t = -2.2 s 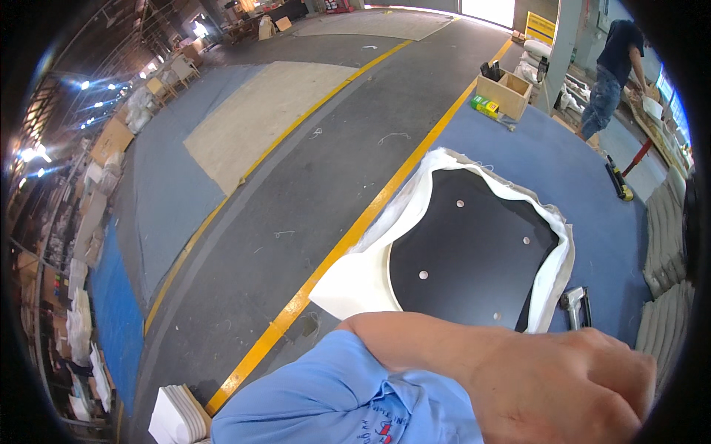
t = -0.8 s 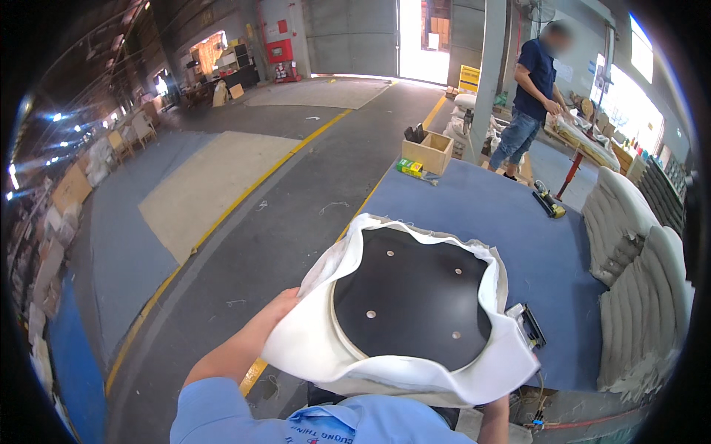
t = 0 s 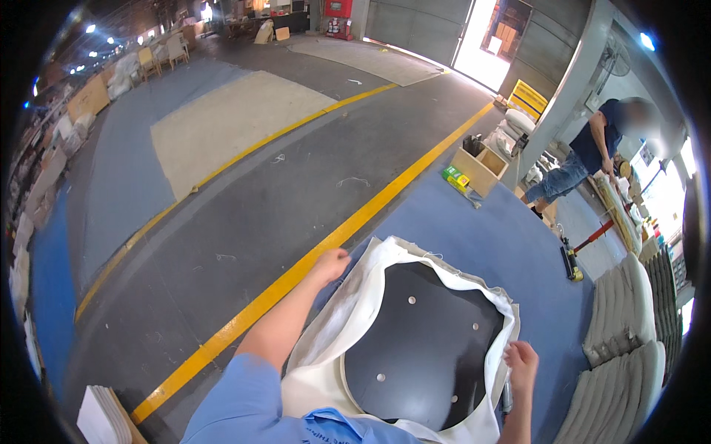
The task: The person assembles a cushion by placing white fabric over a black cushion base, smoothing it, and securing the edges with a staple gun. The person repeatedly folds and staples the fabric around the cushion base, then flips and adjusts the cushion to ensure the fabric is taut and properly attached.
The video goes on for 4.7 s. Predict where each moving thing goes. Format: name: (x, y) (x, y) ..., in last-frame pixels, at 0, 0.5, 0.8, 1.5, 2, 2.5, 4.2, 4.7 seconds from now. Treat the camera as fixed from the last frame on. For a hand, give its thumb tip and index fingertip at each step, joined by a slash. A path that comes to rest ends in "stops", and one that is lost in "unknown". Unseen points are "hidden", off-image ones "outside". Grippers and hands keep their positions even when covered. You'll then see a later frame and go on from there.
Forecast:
left hand: (356, 262)/(353, 260) (390, 248)/(388, 247) (385, 251)/(381, 253) (385, 253)/(385, 254) (387, 243)/(385, 249) (385, 240)/(389, 246) (384, 233)/(389, 239) (385, 234)/(388, 238)
right hand: (514, 350)/(511, 348) (394, 239)/(395, 229) (385, 269)/(386, 259) (390, 247)/(394, 240) (392, 259)/(391, 258) (391, 263)/(392, 262) (389, 238)/(385, 238) (392, 241)/(386, 241)

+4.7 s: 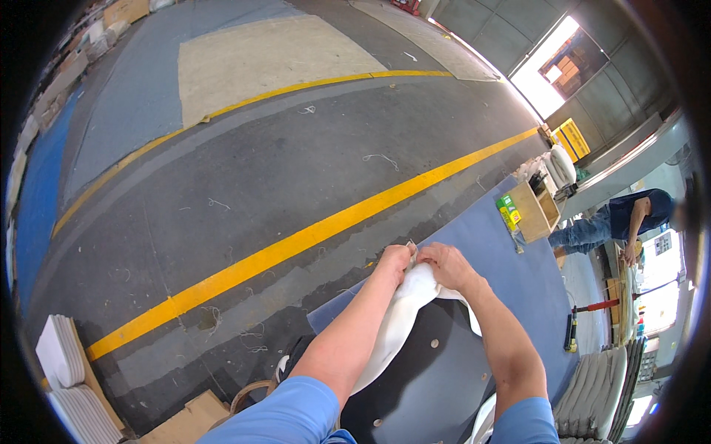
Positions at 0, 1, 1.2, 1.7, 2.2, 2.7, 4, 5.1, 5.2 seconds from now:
left hand: (414, 242)/(417, 248) (413, 254)/(413, 256) (414, 253)/(411, 258) (411, 255)/(411, 256) (411, 257)/(412, 256) (411, 253)/(409, 253) (409, 251)/(408, 252) (410, 259)/(406, 257) (408, 259)/(405, 256)

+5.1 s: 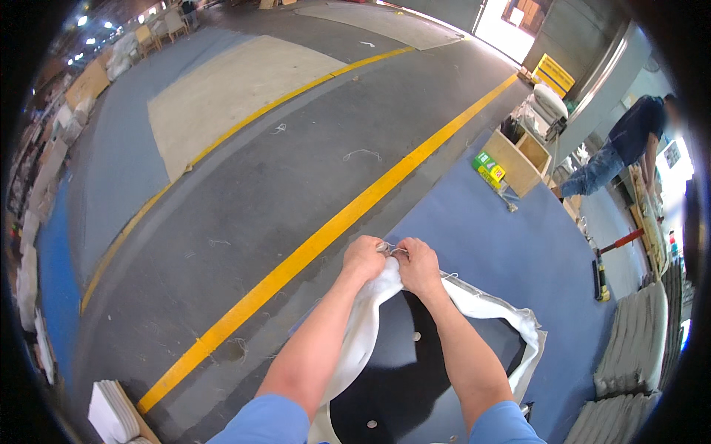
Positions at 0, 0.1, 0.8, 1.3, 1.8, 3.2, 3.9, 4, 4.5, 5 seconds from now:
black cushion base with white fabric cover: (413, 375) (413, 375) (413, 364) stops
left hand: (387, 254)/(384, 252) (384, 254)/(382, 252) (378, 276)/(384, 267) (377, 278)/(380, 273) (383, 281)/(386, 273) (383, 285)/(386, 276) (383, 286)/(387, 277) (384, 285)/(386, 277) (385, 282)/(386, 272) (380, 283)/(387, 271)
right hand: (398, 252)/(400, 249) (397, 252)/(397, 249) (407, 274)/(399, 266) (407, 270)/(394, 265) (411, 275)/(400, 269) (410, 278)/(400, 272) (411, 278)/(402, 272) (411, 279)/(402, 273) (409, 280)/(406, 278) (410, 280)/(399, 269)

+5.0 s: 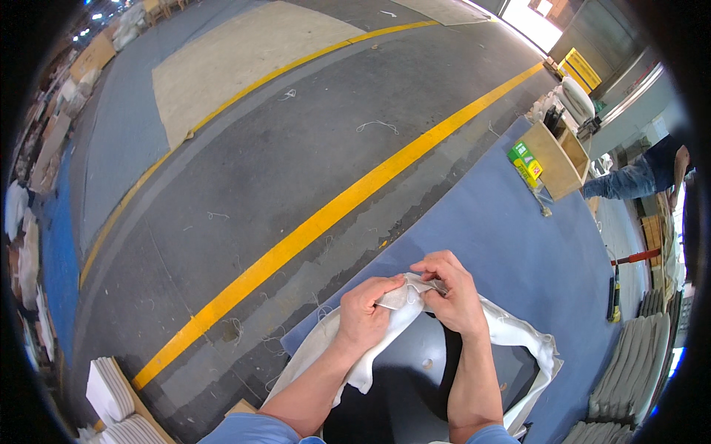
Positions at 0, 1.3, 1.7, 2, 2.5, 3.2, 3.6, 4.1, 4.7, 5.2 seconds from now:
black cushion base with white fabric cover: (416, 391) (415, 387) (418, 385) (420, 385) (424, 390) (426, 385) (437, 380) stops
silver pneumatic staple gun: (519, 436) (519, 436) (519, 436) (519, 436) (519, 436) (511, 435) (550, 435) (452, 315) (440, 314) (454, 326)
left hand: (393, 293)/(403, 280) (388, 278)/(398, 275) (402, 268)/(406, 268) (412, 263)/(409, 268) (404, 260)/(411, 254) (417, 262)/(417, 257) (421, 270)/(423, 260) (423, 273)/(424, 257) stops
right hand: (430, 293)/(419, 279) (421, 293)/(412, 294) (419, 292)/(410, 294) (417, 295)/(408, 293) (402, 305)/(395, 287) (500, 441)/(509, 439) (545, 425)/(560, 414) (431, 298)/(441, 286) (420, 299)/(429, 288) (434, 315)/(447, 279)

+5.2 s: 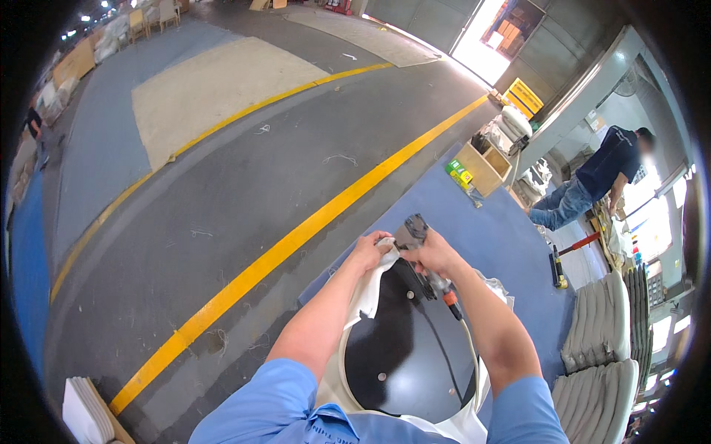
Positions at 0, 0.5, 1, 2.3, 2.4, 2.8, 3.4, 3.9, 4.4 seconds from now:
black cushion base with white fabric cover: (411, 344) (410, 339) (403, 336) (415, 323) (432, 311) (473, 297) (489, 315) (507, 335) (509, 329)
silver pneumatic staple gun: (419, 249) (525, 349) (495, 394) (505, 406) stops
left hand: (392, 245)/(391, 235) (382, 238)/(377, 230) (320, 311)/(319, 304) (385, 240)/(375, 222) (391, 228)/(378, 199) (382, 329)/(382, 237) (519, 312)/(552, 239) (532, 343)/(575, 285) (532, 325)/(576, 279)
right hand: (404, 256)/(408, 236) (511, 354)/(530, 330) (483, 392)/(502, 375) (508, 314)/(504, 307) (532, 309)/(530, 300) (564, 306)/(564, 296) (560, 343)/(565, 331) (590, 324)/(564, 327) (587, 326)/(568, 327)

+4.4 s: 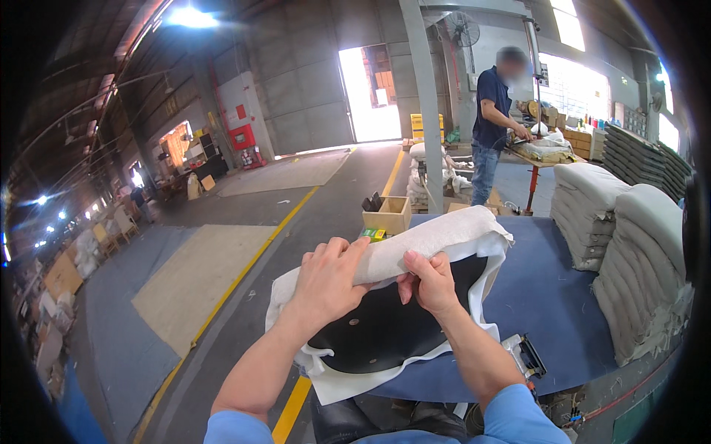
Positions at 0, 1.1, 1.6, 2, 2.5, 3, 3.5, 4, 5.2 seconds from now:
black cushion base with white fabric cover: (393, 300) (388, 300) (389, 301) (383, 307) (393, 301) (385, 302) (384, 306) (386, 305) (445, 341)
silver pneumatic staple gun: (523, 357) (523, 357) (523, 357) (523, 357) (526, 353) (497, 334) (419, 292) (426, 295) hidden
left hand: (367, 284)/(367, 240) (345, 295)/(368, 268) (392, 269)/(389, 230) (392, 278)/(386, 235) (379, 265)/(375, 227) (375, 263)/(374, 223) (380, 274)/(383, 227) (384, 277)/(387, 226) (422, 329)/(422, 316)
right hand: (409, 251)/(397, 265) (442, 244)/(427, 253) (399, 269)/(394, 290) (440, 304)/(435, 307) (507, 361)/(513, 354) (485, 347)/(489, 319) (404, 313)/(415, 269) (412, 316)/(423, 272) (524, 288)/(501, 276)

